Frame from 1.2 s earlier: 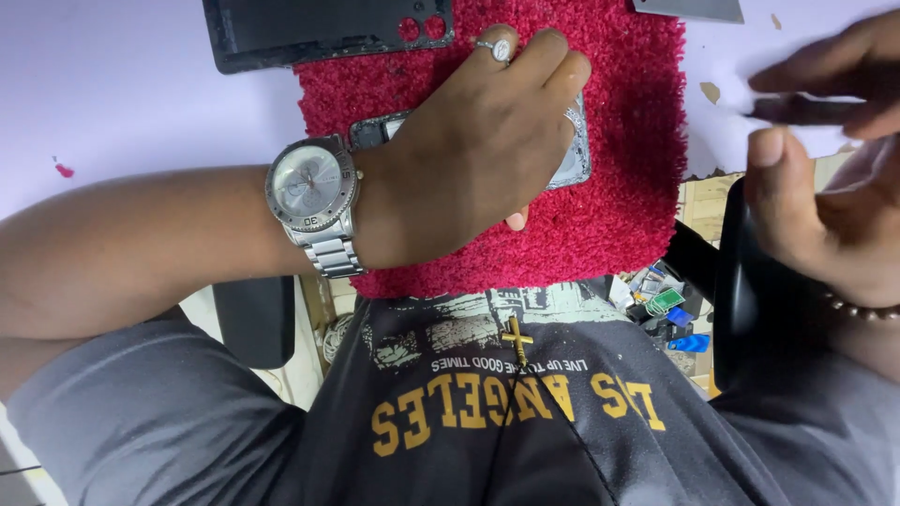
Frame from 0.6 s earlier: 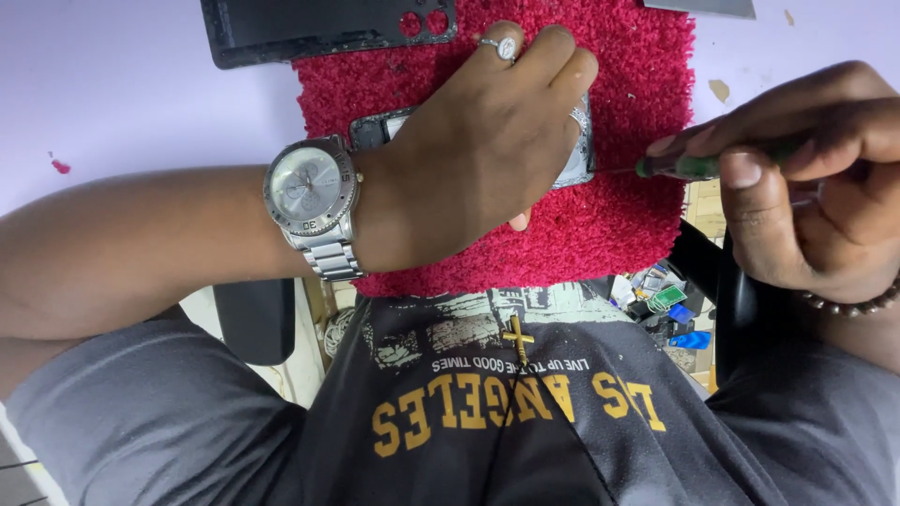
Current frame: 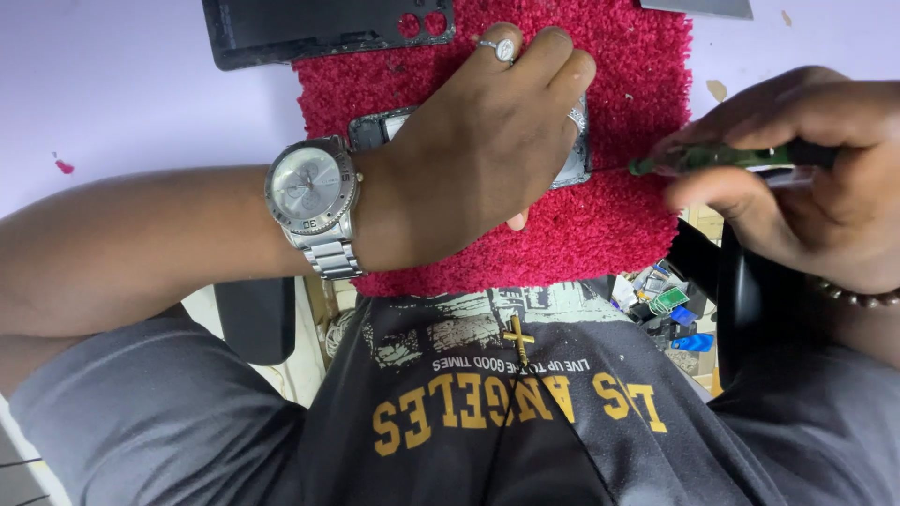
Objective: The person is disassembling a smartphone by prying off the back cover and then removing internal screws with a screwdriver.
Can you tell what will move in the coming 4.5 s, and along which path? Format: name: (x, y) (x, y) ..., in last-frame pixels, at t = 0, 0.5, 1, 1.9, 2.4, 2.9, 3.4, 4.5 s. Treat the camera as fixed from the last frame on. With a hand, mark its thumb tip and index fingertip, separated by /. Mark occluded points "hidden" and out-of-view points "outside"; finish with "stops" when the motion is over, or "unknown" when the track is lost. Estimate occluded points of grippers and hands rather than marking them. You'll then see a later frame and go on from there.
green-handled precision screwdriver: (710, 159) (630, 175) (650, 174) (844, 195) (811, 129) (775, 153) (721, 190) hidden
left hand: (552, 106)/(522, 162) (547, 119)/(516, 156) (546, 115)/(514, 156) (537, 96)/(513, 154) (551, 107)/(523, 148) (543, 113)/(522, 150) (538, 104)/(521, 154) (545, 108)/(524, 140)
right hand: (665, 196)/(753, 126) (641, 200)/(645, 165) (625, 219)/(666, 165) (773, 147)/(763, 141) (590, 178)/(601, 169) (593, 160)/(608, 181) (673, 199)/(676, 203) (591, 178)/(596, 179)

